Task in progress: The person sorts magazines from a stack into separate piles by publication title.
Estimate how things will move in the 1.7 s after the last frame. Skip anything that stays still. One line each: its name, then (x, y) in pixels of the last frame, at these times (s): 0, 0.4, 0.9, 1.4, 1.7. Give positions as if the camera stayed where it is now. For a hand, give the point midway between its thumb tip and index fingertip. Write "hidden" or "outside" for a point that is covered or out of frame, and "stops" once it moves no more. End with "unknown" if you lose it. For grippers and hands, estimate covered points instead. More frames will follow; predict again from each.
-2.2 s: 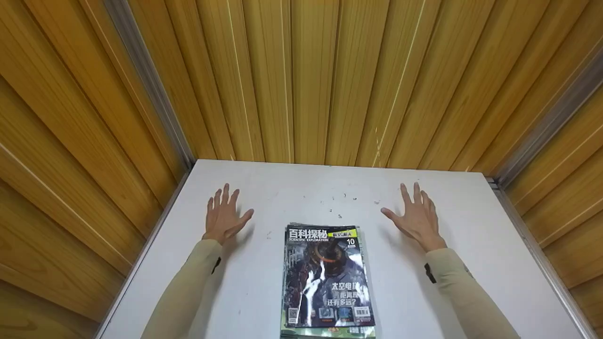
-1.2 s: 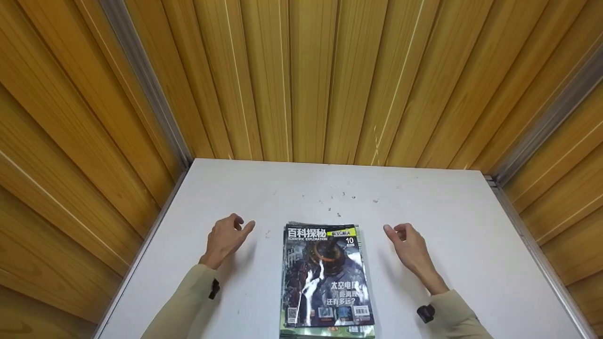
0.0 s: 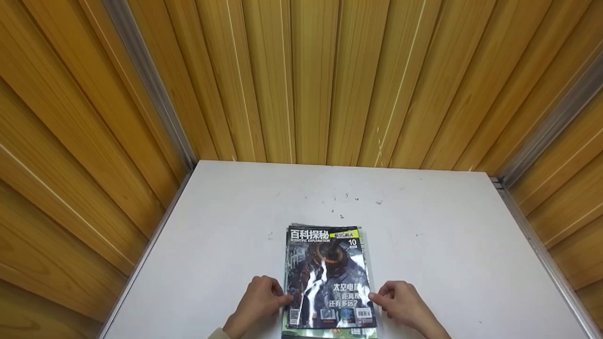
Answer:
left hand: (293, 302) (295, 314) (300, 315) stops
right hand: (378, 301) (374, 314) (373, 319) stops

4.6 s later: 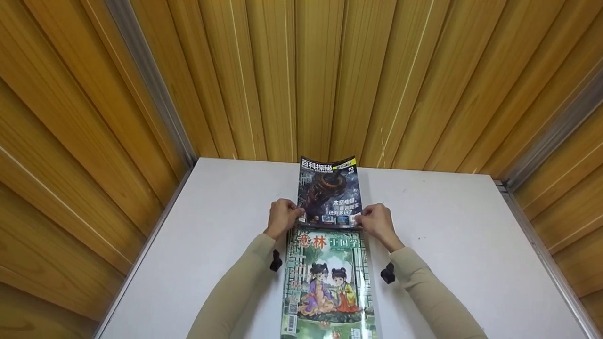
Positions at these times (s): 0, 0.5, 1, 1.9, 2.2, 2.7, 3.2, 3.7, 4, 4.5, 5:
left hand: (305, 214) (305, 214) (305, 215) (301, 216) (295, 213) (293, 218) (289, 234) (285, 260) (291, 276) (296, 301) (296, 315)
right hand: (365, 222) (364, 223) (365, 222) (368, 222) (371, 224) (380, 234) (379, 254) (382, 274) (384, 290) (381, 304) (380, 317)

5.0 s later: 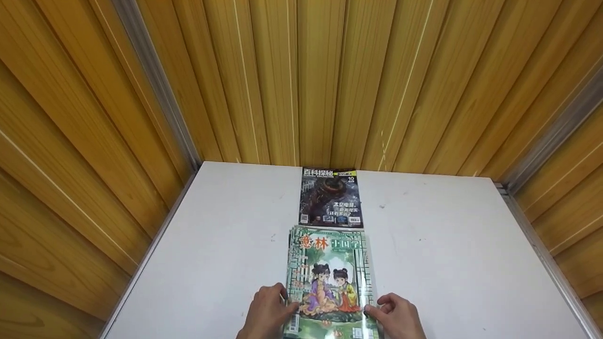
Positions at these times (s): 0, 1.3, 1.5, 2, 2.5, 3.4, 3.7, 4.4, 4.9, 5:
green magazine with two girls on the cover: (330, 279) (331, 280) (331, 280) (333, 280) (335, 280) (354, 268) (363, 261) (380, 240) (389, 229) (389, 228)
left hand: (299, 305) (303, 309) (302, 309) (304, 316) (308, 310) (325, 295) (333, 286) (351, 262) (361, 249) (361, 248)
right hand: (375, 310) (373, 320) (374, 319) (375, 318) (377, 318) (393, 306) (402, 296) (418, 273) (428, 260) (426, 259)

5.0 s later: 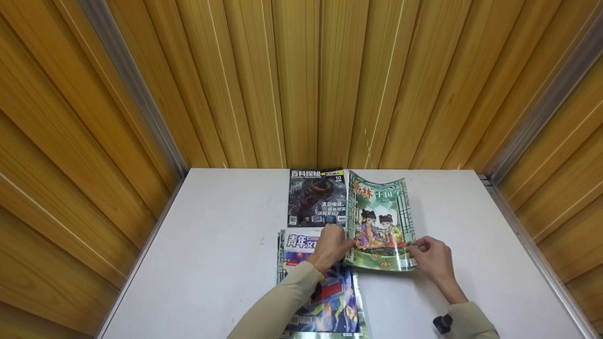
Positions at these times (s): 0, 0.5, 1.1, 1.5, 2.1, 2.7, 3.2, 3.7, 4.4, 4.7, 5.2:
green magazine with two girls on the cover: (379, 223) (385, 214) (385, 204) stops
left hand: (352, 245) (359, 234) (364, 223) (367, 220) (369, 219) (367, 219) (366, 220) (356, 226) (322, 240) (306, 250) (288, 266)
right hand: (417, 251) (423, 238) (423, 225) (424, 220) (425, 221) (424, 223) (426, 227) (418, 236) (396, 262) (387, 278) (375, 300)

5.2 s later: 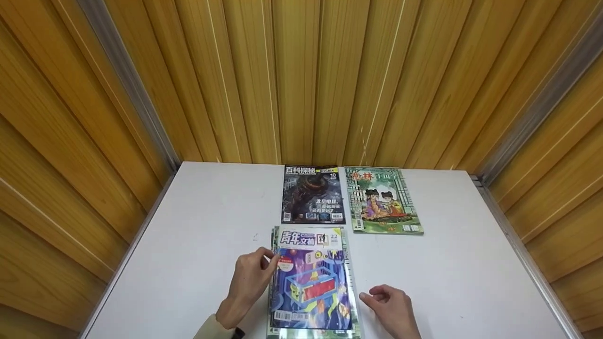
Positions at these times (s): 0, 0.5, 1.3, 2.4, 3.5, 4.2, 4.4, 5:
purple illustrated magazine: (312, 273) (312, 273) (311, 273) (315, 274) (324, 268) (303, 253) (297, 246) (276, 230)
left hand: (283, 261) (282, 291) (286, 310) (300, 307) (307, 299) (286, 285) (278, 280) (259, 265)
right hand: (369, 296) (356, 309) (350, 314) (354, 315) (360, 307) (340, 286) (332, 279) (312, 257)

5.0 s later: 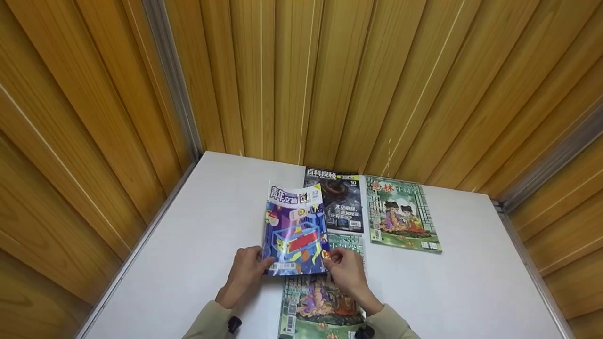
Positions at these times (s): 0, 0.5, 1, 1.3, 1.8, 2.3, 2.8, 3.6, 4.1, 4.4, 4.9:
purple illustrated magazine: (296, 230) (285, 216) (274, 204) (270, 199) (270, 192) stops
left hand: (276, 262) (265, 246) (255, 230) (251, 222) (249, 212) (247, 209) (247, 210) (248, 203) (267, 226) (277, 235) (286, 249)
right hand: (330, 261) (318, 245) (304, 231) (299, 225) (298, 218) (296, 217) (293, 216) (300, 216) (311, 218) (321, 226) (345, 250)

